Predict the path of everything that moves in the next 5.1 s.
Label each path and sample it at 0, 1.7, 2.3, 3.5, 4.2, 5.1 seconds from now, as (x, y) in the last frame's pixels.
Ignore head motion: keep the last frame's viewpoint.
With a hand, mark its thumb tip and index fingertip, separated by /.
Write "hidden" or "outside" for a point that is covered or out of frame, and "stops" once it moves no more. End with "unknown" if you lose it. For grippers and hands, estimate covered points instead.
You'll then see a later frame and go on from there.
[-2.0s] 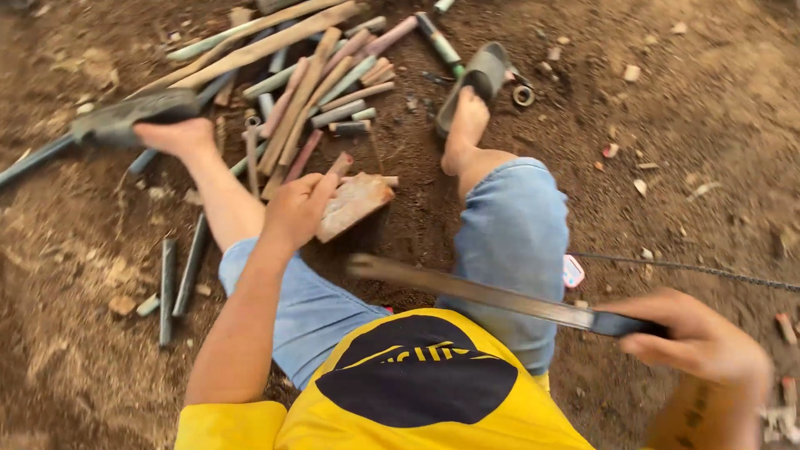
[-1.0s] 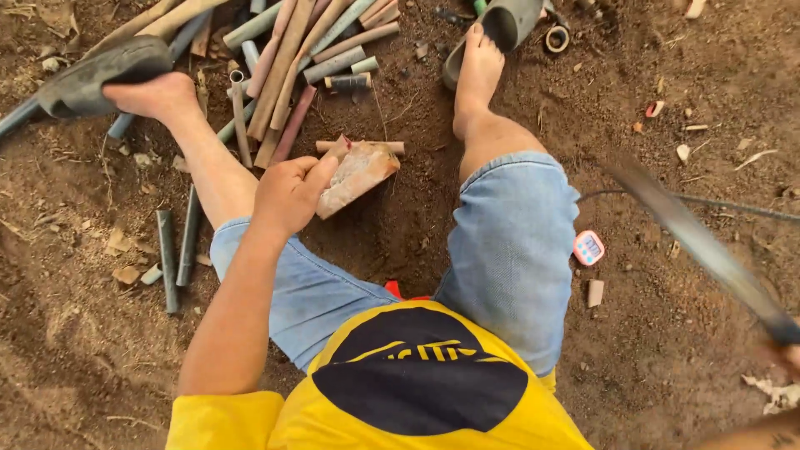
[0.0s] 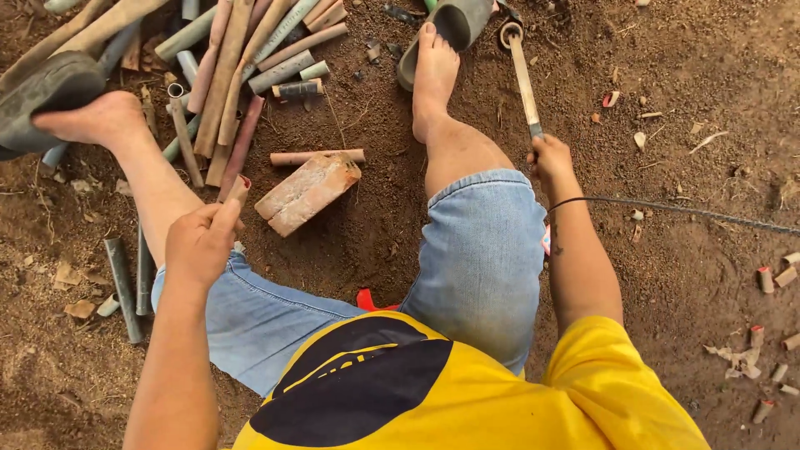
hand saw with black handle: (526, 90) (514, 40) (614, 0) outside outside (725, 116)
pinkish-brown pipe piece: (218, 222) (232, 218) (237, 213) (220, 205) (243, 207) (237, 207)
roll of black tape: (510, 34) outside outside outside hidden hidden
left hand: (235, 203)/(241, 233) (249, 201)/(251, 232) (248, 199)/(255, 229) (226, 180)/(242, 212) (248, 191)/(262, 220) (245, 189)/(258, 217)
right hand: (536, 136)/(535, 136) (468, 82)/(459, 86) (566, 96)/(582, 92) (582, 95)/(595, 64) (680, 97)/(675, 70) (758, 114)/(717, 99)

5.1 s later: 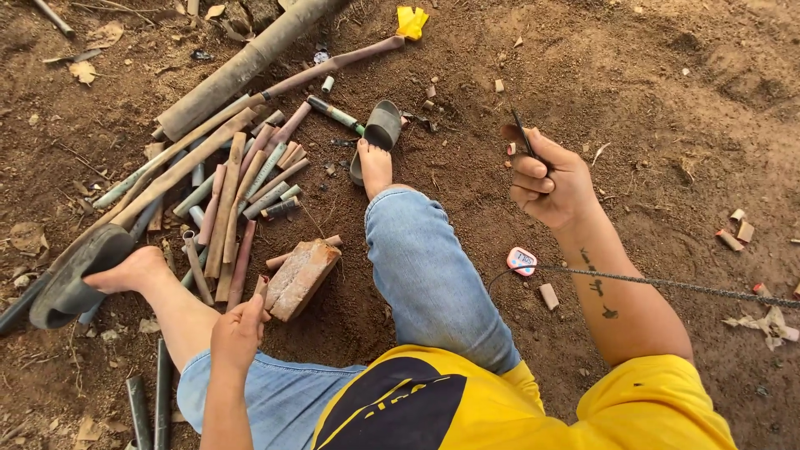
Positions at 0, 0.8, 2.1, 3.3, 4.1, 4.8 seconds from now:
hand saw with black handle: (522, 135) (498, 155) (504, 304) (191, 284) (203, 280) (193, 291)
pinkish-brown pipe piece: (250, 315) (248, 321) (238, 312) (188, 314) (205, 302) (211, 305)
left hand: (255, 298)/(267, 322) (255, 303)/(266, 328) (243, 297)/(254, 302) (202, 296)/(220, 301) (224, 290)/(219, 295) (230, 287)/(225, 306)
right hand: (537, 128)/(511, 129) (524, 191)/(526, 186) (410, 332)/(413, 334) (313, 297)/(288, 278) (319, 289)/(297, 273) (313, 295)/(286, 279)

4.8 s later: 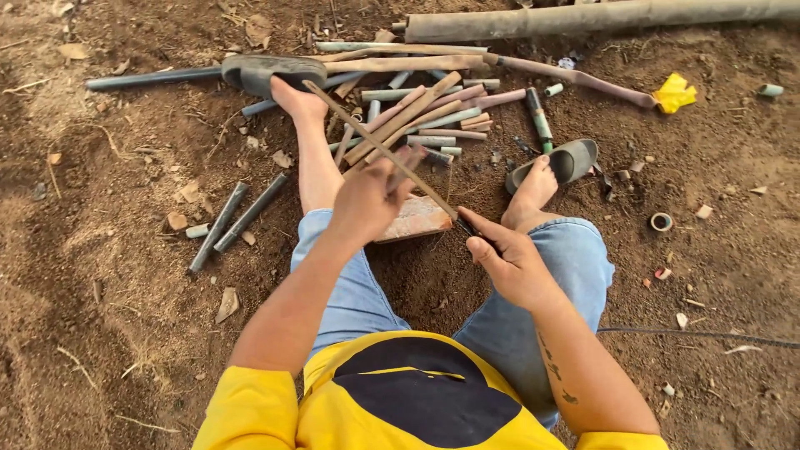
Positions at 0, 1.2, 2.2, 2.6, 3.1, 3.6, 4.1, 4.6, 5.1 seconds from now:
hand saw with black handle: (394, 160) (370, 168) (372, 166) (382, 160) (383, 169) (387, 166) (389, 165) (389, 166) (379, 166)
pinkish-brown pipe piece: (388, 181) (356, 189) (356, 191) (374, 183) (394, 199) (385, 192) (395, 197) (418, 214) (398, 205)
left hand: (414, 180)/(392, 190) (382, 196)/(360, 206) (380, 189)/(359, 199) (404, 183)/(380, 202) (413, 195)/(391, 211) (411, 194)/(385, 205) (413, 201)/(401, 210) (428, 211)/(421, 224) (421, 211)/(388, 223)

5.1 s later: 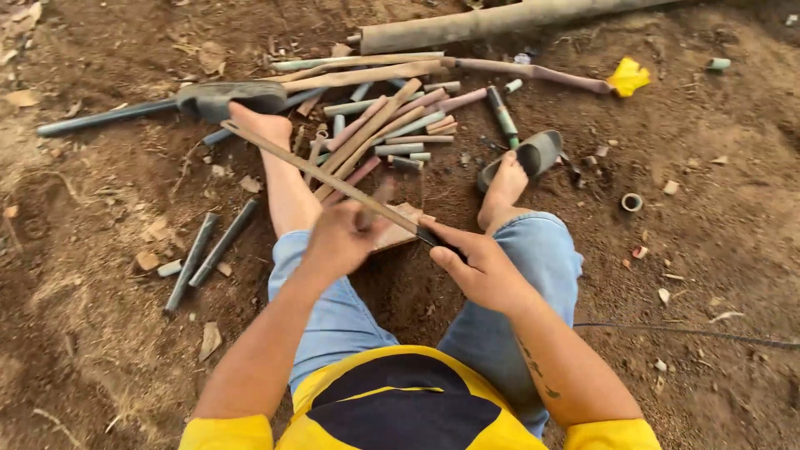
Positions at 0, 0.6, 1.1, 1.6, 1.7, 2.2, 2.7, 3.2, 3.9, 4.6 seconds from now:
hand saw with black handle: (338, 185) (334, 189) (331, 193) (332, 186) (336, 185) (336, 184) (347, 193) (331, 179) (318, 195) (325, 205)
pinkish-brown pipe piece: (364, 220) (376, 232) (385, 237) (359, 220) (353, 217) (383, 229) (379, 231) (336, 201) (353, 230) (380, 242)
left hand: (387, 223)/(356, 240) (392, 235)/(367, 253) (396, 235)/(381, 255) (384, 215)/(359, 239) (375, 215)/(350, 237) (392, 230)/(371, 248) (393, 223)/(378, 243) (360, 207)/(335, 221) (373, 232)/(361, 242) (399, 241)/(389, 244)
right hand: (436, 250)/(424, 222) (430, 252)/(419, 227) (430, 251)/(418, 234) (432, 252)/(429, 263) (433, 251)/(431, 264) (433, 248)/(433, 264) (432, 247)/(430, 262) (434, 241)/(431, 265) (425, 251)/(425, 266) (425, 257)/(414, 253)

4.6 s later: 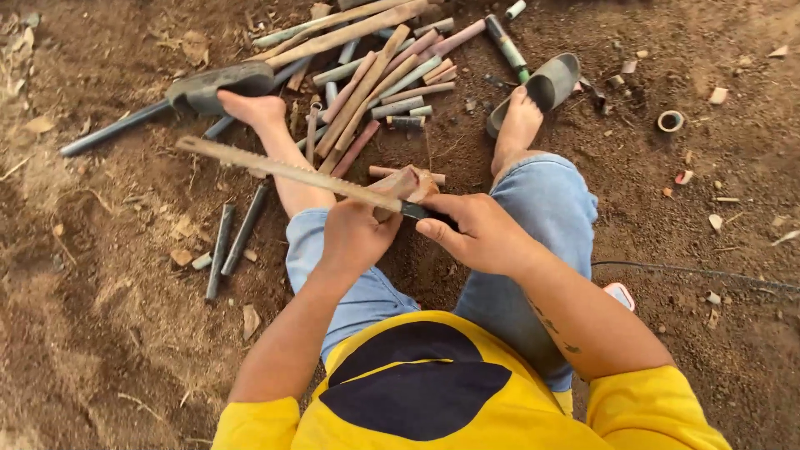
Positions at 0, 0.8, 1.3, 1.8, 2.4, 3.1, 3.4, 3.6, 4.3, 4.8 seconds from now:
hand saw with black handle: (312, 179) (368, 132) (377, 127) (341, 146) (311, 153) (350, 105) (391, 47) (411, 44) (459, 70) (498, 93)
pinkish-brown pipe piece: (381, 209) (352, 224) (341, 219) (336, 212) (324, 208) (317, 226) (312, 238) (302, 248) (262, 262) (164, 196)
left hand: (402, 205)/(392, 210) (385, 186)/(385, 191) (346, 173)/(368, 180) (347, 173)/(364, 195) (339, 188)/(347, 199) (317, 177)/(339, 196) (308, 176)/(332, 198) (292, 183)/(323, 203) (227, 196)/(273, 215) (158, 128)/(195, 137)
right hand: (425, 221)/(415, 216) (442, 200)/(432, 203) (442, 205)/(432, 188) (437, 212)/(424, 188) (423, 222)/(408, 195) (433, 202)/(426, 181) (458, 171)/(453, 156) (469, 163)/(467, 151) (486, 151)/(484, 141) (520, 162)/(508, 150)

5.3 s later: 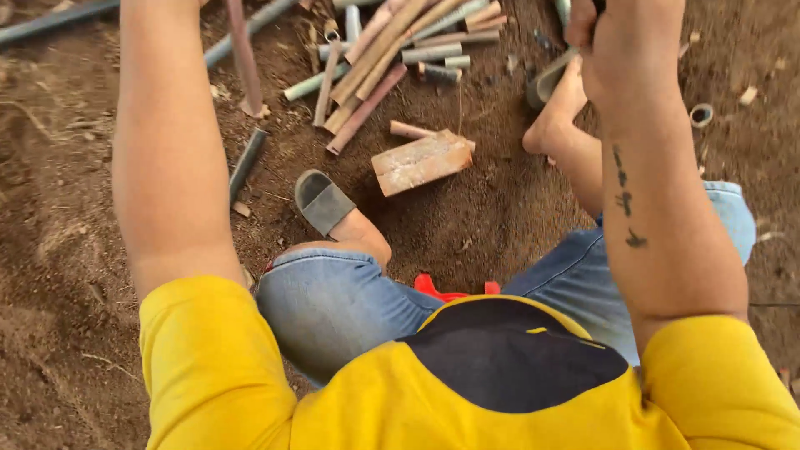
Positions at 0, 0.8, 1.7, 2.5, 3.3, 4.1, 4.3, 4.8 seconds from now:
hand saw with black handle: (547, 50) (513, 46) (491, 82) (438, 83) (433, 91) (439, 102) (439, 98) (436, 81)
pinkish-brown pipe piece: (238, 25) (375, 85) (391, 91) (342, 112) (333, 113) (321, 93) stops
left hand: (331, 31)/(341, 23) (412, 48)/(440, 19) (448, 89)/(434, 82) (412, 83)/(391, 85) (410, 88)/(392, 92) (401, 58)/(387, 49) (415, 61)/(391, 43) (408, 52)/(392, 51)
right hand: outside (520, 128)/(517, 123) (514, 206)/(497, 192) (486, 195)/(467, 190) (483, 199)/(464, 184) (482, 211)/(461, 205) (483, 210)/(461, 205) (483, 203)/(472, 171)

